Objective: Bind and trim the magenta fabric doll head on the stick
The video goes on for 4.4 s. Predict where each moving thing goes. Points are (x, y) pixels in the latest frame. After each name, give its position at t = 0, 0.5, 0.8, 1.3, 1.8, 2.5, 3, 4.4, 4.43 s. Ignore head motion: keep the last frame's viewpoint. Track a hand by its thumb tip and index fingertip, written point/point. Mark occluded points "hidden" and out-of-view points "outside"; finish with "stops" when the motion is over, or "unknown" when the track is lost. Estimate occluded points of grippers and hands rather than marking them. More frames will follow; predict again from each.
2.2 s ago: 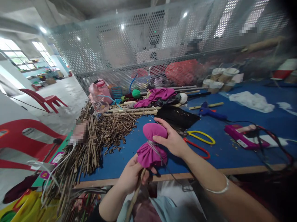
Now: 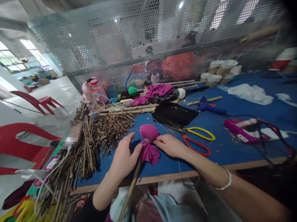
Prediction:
magenta fabric doll head on stick: (149, 141) (143, 138) (143, 139) (143, 139) (142, 137) (148, 137) (149, 134) (165, 138) (169, 139)
red and yellow handled scissors: (190, 135) (185, 134) (186, 135) (197, 142) (201, 143) (157, 142) (163, 130) (205, 119) (204, 120)
thin grey string: (179, 165) (179, 165) (179, 165) (179, 165) (179, 165) (179, 165) (167, 163) (194, 162) (195, 163)
left hand: (142, 148)/(140, 136) (135, 142)/(139, 144) (136, 134)/(130, 146) (137, 152)/(137, 138) (130, 132)/(131, 133) (146, 146)/(144, 144) (136, 135)/(135, 145) (149, 157)/(154, 150) (151, 157)/(156, 150)
right hand: (154, 140)/(162, 148) (181, 132)/(179, 129) (190, 138)/(188, 129) (198, 147)/(197, 136) (201, 153)/(194, 137) (155, 152)/(156, 132) (158, 134)/(159, 122) (191, 120)/(197, 109) (191, 119)/(197, 109)

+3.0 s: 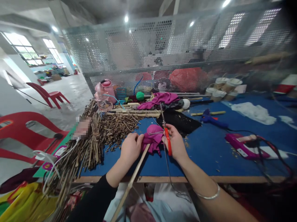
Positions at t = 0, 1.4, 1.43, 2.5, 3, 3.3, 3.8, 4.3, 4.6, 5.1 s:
magenta fabric doll head on stick: (154, 136) (168, 142) (172, 143) (179, 147) (177, 145) (175, 139) (170, 134) (169, 129) (174, 133) (178, 136)
red and yellow handled scissors: (167, 134) (209, 130) (208, 131) (205, 126) (204, 146) (198, 136) (187, 134) (178, 127) (190, 152) (173, 159)
thin grey string: (168, 165) (194, 166) (195, 167) (194, 152) stops
left hand: (142, 135)/(139, 145) (151, 157)/(157, 152) (153, 157)/(159, 152) (160, 136)/(167, 137) (167, 143)/(162, 147) (168, 128)/(164, 133) (164, 126)/(163, 129) (161, 127)/(163, 127) (161, 128)/(165, 130) (161, 125)/(157, 132)
right hand: (161, 137)/(163, 127) (194, 128)/(200, 120) (194, 128)/(200, 120) (199, 128)/(202, 119) (193, 144)/(203, 136) (191, 132)/(198, 127) (174, 136)/(186, 126) (181, 129)/(181, 120) (187, 144)/(183, 142) (176, 143)/(165, 151)

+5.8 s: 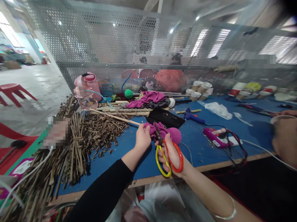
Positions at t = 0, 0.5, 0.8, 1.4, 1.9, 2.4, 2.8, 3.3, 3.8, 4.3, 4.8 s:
magenta fabric doll head on stick: (167, 133) (166, 131) (165, 131) (167, 131) (170, 133) (168, 131) (164, 127) (167, 144) (168, 141) (159, 132) (163, 138)
red and yellow handled scissors: (164, 149) (164, 144) (163, 143) (165, 144) (168, 143) (196, 135) (184, 129) (194, 145) (191, 139) (168, 131) (175, 132)
magenta fabric scrap: hidden hidden hidden (150, 141) (148, 149) (141, 156) stops
left hand: (149, 126)/(150, 127) (151, 131)/(154, 131) (152, 135)/(155, 135) (151, 144)/(150, 150) (149, 151)/(148, 158) (137, 134)/(137, 126) (145, 125)/(148, 124) (148, 131)/(150, 131) (164, 141)/(165, 143) (167, 149)/(170, 150) (156, 134)/(159, 130)
right hand: (167, 133)/(156, 144) (167, 129)/(156, 141) (166, 128)/(160, 142) (167, 130)/(157, 140) (171, 130)/(159, 140) (185, 132)/(185, 130) (174, 126)/(179, 123) (179, 144)/(186, 136) (180, 136)/(183, 132) (167, 133)/(168, 124) (170, 132)/(171, 124)

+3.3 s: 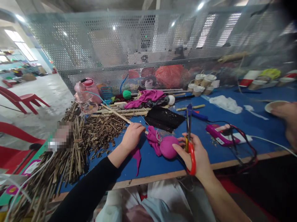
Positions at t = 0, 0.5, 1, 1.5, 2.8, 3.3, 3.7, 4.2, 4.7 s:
magenta fabric doll head on stick: (162, 144) (163, 141) (153, 132) (158, 137) (158, 137) (156, 140) (161, 144) (160, 140) (152, 143)
red and yellow handled scissors: (189, 144) (187, 138) (162, 131) (170, 131) (173, 136) (170, 153) (178, 165) (182, 149) (166, 149)
left hand: (144, 131)/(146, 132) (158, 141)/(160, 142) (161, 149)/(165, 150) (151, 134)/(155, 130) (151, 128)/(150, 132) (154, 146)/(152, 141) (155, 145)/(157, 144) (149, 144)/(152, 145) (144, 149)/(146, 152)
right hand: (174, 144)/(183, 135) (175, 136)/(180, 130) (161, 133)/(162, 123) (165, 132)/(166, 123) (165, 134)/(169, 125) (164, 150)/(167, 143) (167, 154)/(173, 151) (168, 148)/(175, 137) (160, 151)/(162, 140)

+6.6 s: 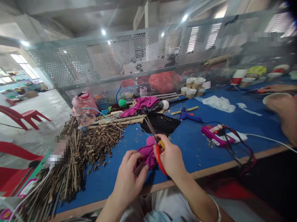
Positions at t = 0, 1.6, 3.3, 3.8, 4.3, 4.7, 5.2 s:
red and yellow handled scissors: (158, 146) (180, 177) (170, 173) stops
left hand: (143, 163)/(144, 156) (146, 165)/(149, 165) (145, 168)/(148, 170) (150, 173)/(153, 176) (149, 174)/(153, 177) (150, 176)/(154, 180) (153, 180)/(156, 186)
right hand: (159, 147)/(154, 137) (168, 163)/(171, 181) (159, 166)/(167, 181) unknown

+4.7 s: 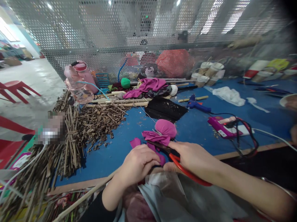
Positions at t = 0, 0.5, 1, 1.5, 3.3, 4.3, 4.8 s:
magenta fabric doll head on stick: (161, 133) (162, 134) (163, 134) (159, 131) (160, 133) (153, 131) (154, 129)
red and yellow handled scissors: (176, 158) (177, 158) (181, 150) (177, 150) (206, 152) (171, 132) (170, 137)
magenta fabric scrap: hidden (161, 162) (152, 160) hidden (120, 132) stops
left hand: (158, 160)/(161, 165) (161, 165)/(163, 170) (147, 157)/(150, 157) (147, 144)/(148, 144) (143, 153)/(144, 151) (147, 144)/(149, 141) (154, 140)/(158, 141)
right hand: (164, 164)/(168, 154) (166, 162)/(170, 152) (168, 153)/(180, 159) (164, 155)/(175, 156) (197, 158)/(187, 146) (159, 135)/(161, 128) (157, 140)/(159, 130)

